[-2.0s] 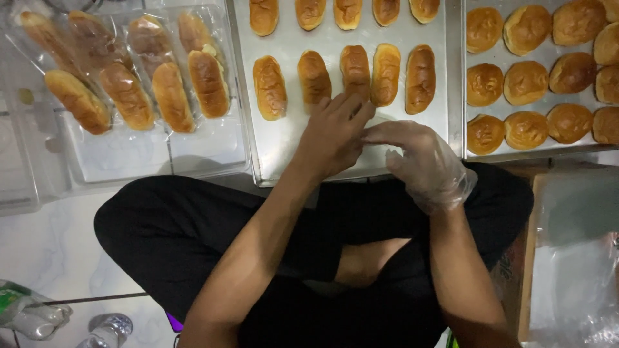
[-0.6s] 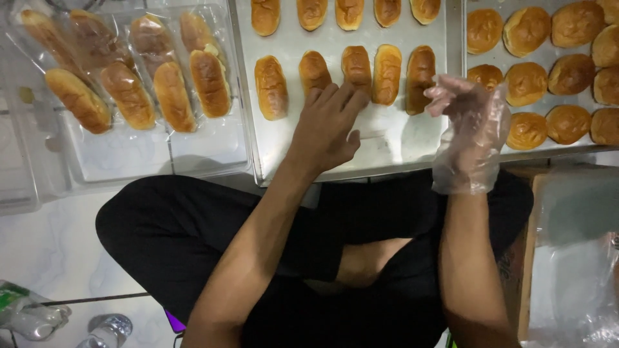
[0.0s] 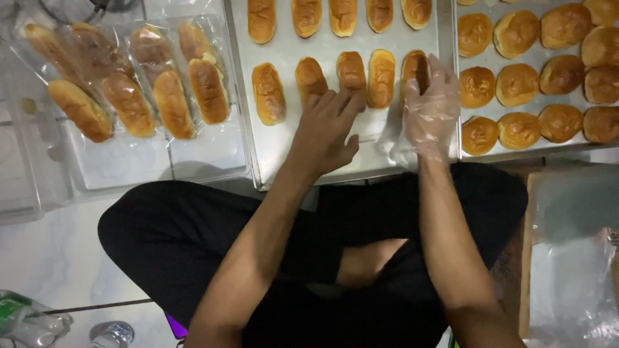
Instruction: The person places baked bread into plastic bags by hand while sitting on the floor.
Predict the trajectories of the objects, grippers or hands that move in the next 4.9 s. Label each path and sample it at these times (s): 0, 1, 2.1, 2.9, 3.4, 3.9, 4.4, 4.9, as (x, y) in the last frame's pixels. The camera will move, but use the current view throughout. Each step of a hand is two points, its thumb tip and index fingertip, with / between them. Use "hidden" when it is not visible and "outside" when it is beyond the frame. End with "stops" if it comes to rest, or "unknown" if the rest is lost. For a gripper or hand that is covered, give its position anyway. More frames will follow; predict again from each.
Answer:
oblong golden bread roll: (415, 75) (415, 74) (409, 72) (388, 80) (353, 98) (341, 105) stops
clear plastic bag: hidden (366, 122) (365, 120) (342, 101) (292, 99) (279, 95) stops
left hand: (352, 138)/(363, 101) (353, 141)/(364, 111) (355, 136)/(363, 108) (340, 108)/(331, 84) (303, 78)/(281, 65) (290, 83)/(266, 63) stops
right hand: (410, 83)/(429, 58) (407, 88)/(438, 61) (396, 75)/(412, 69) (397, 84)/(392, 69) (366, 102)/(354, 84) (354, 110)/(340, 92) (354, 108)/(340, 87) (355, 106)/(344, 85)

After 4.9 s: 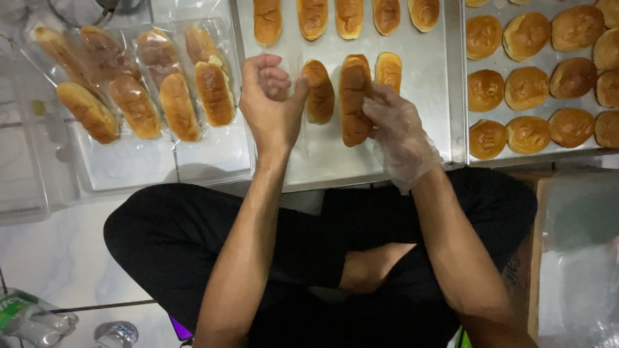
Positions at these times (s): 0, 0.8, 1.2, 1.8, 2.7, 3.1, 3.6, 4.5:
oblong golden bread roll: (355, 102) (357, 103) (356, 102) (354, 102) (371, 106) (371, 109) (378, 109) (377, 109)
right hand: (366, 106)/(354, 85) (368, 103)/(354, 84) (370, 103)/(350, 85) (369, 105)/(352, 85) (370, 94)/(350, 87) (367, 101)/(353, 88) (379, 100)/(361, 100) (374, 99)/(361, 100)

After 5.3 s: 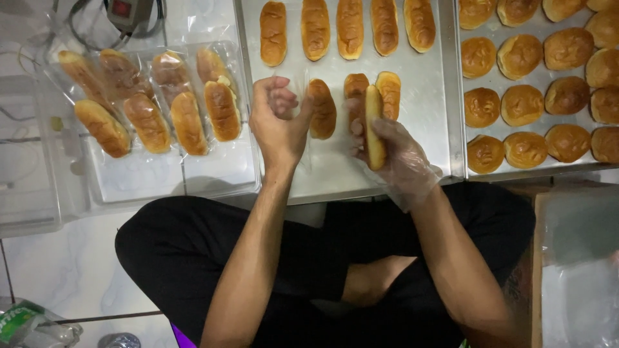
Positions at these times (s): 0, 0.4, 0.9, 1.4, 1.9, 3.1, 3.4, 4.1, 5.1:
oblong golden bread roll: (374, 128) (377, 128) (371, 126) (363, 124) (356, 124) (355, 125) (354, 126) (355, 123) (361, 131)
right hand: (374, 118)/(362, 121) (370, 122)/(366, 129) (381, 117)/(357, 106) (378, 117)/(353, 104) (370, 119)/(349, 106) (365, 119)/(346, 106) (365, 120)/(345, 109) (364, 117)/(347, 105) (357, 123)/(349, 118)

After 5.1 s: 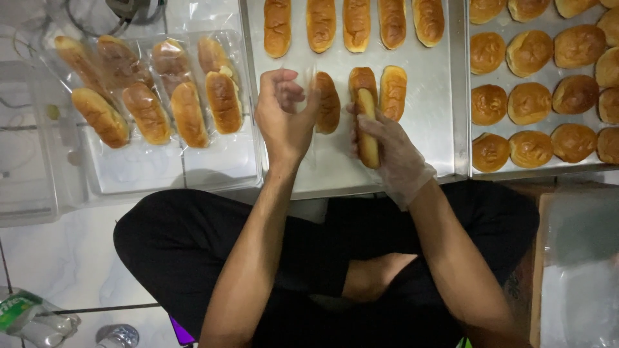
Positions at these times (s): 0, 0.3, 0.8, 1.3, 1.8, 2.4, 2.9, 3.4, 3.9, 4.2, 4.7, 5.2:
right hand: (362, 119)/(354, 114) (362, 117)/(352, 111) (369, 113)/(354, 108) (379, 110)/(357, 103) (385, 111)/(353, 101) (390, 111)/(352, 102) (370, 121)/(347, 108) (371, 121)/(359, 105) (370, 129)/(364, 100) (366, 131)/(366, 100) (364, 143)/(358, 106) (358, 144)/(352, 109)

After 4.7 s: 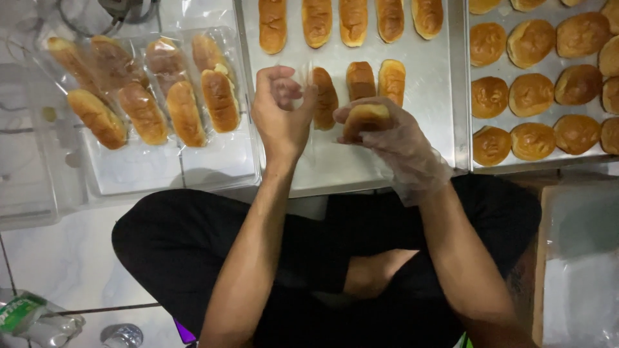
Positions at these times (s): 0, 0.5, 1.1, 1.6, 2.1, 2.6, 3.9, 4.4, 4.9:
right hand: (360, 141)/(354, 103) (355, 142)/(348, 107) (360, 140)/(351, 104) (363, 139)/(354, 105) (369, 128)/(362, 93) (370, 122)/(360, 84) (375, 132)/(357, 91) (371, 124)/(353, 91) (369, 129)/(350, 93)

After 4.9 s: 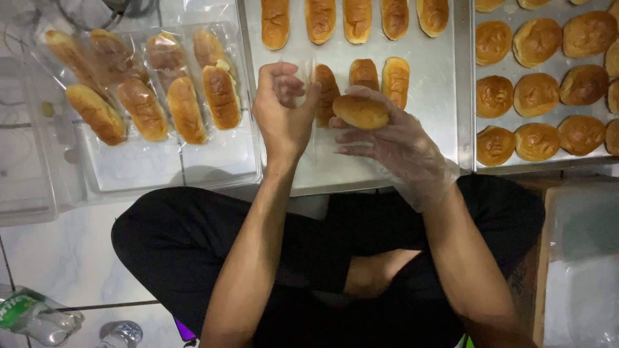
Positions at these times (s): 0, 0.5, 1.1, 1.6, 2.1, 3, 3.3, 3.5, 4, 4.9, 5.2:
oblong golden bread roll: (361, 111) (367, 114) (372, 104) (394, 92) (408, 92) (404, 108) (404, 113) (402, 115) (394, 129) (386, 148) (385, 147)
clear plastic bag: (309, 100) (308, 100) (312, 99) (327, 96) (343, 101) (351, 108) (351, 108) (355, 111) (360, 127) (359, 139) (359, 136)
left hand: (315, 87)/(294, 70) (318, 82)/(295, 72) (321, 94)/(300, 73) (336, 106)/(322, 77) (343, 121)/(335, 70) (356, 138)/(345, 75) (353, 115)/(349, 79) (350, 109)/(344, 95) (358, 122)/(345, 111) (358, 138)/(352, 120) (359, 137)/(354, 119)
right hand: (372, 126)/(352, 89) (400, 106)/(364, 86) (382, 106)/(381, 63) (402, 100)/(397, 73) (420, 107)/(419, 69) (415, 115)/(407, 86) (412, 116)/(407, 85) (412, 119)/(409, 87) (410, 127)/(399, 101) (394, 151)/(373, 123) (392, 150)/(372, 121)

